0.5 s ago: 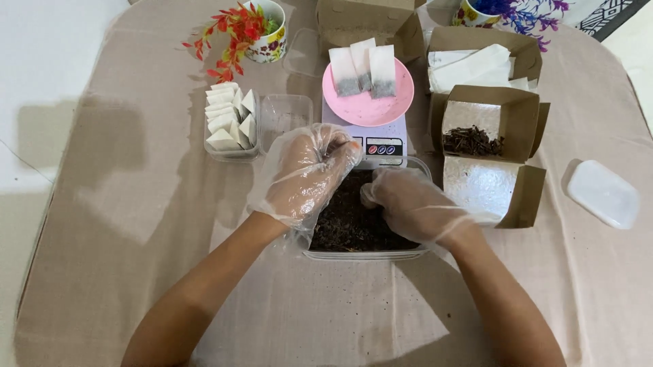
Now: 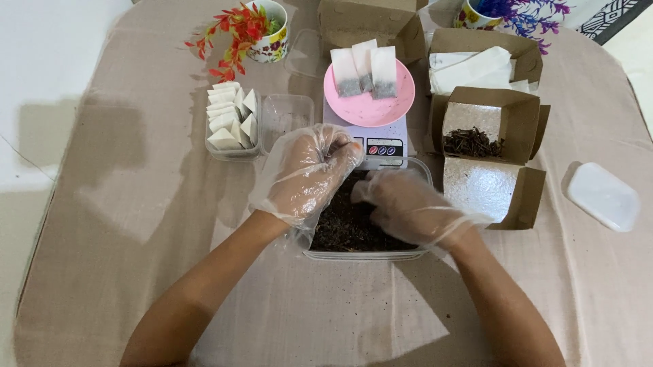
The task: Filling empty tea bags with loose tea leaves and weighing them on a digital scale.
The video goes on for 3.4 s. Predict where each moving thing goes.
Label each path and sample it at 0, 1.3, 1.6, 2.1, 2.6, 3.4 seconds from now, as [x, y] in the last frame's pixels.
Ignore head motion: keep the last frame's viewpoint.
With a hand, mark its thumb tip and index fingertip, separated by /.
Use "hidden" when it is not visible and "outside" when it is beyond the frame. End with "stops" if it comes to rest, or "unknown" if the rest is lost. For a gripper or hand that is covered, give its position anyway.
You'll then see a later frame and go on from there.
left hand: [355, 144]/[344, 159] [355, 141]/[345, 161] [357, 147]/[348, 158] [355, 144]/[346, 158] [358, 144]/[350, 160] [355, 148]/[327, 170]
right hand: [372, 209]/[358, 203] [361, 218]/[348, 207] [353, 209]/[348, 201] [373, 197]/[372, 193] [368, 227]/[364, 221] [410, 208]/[398, 208]

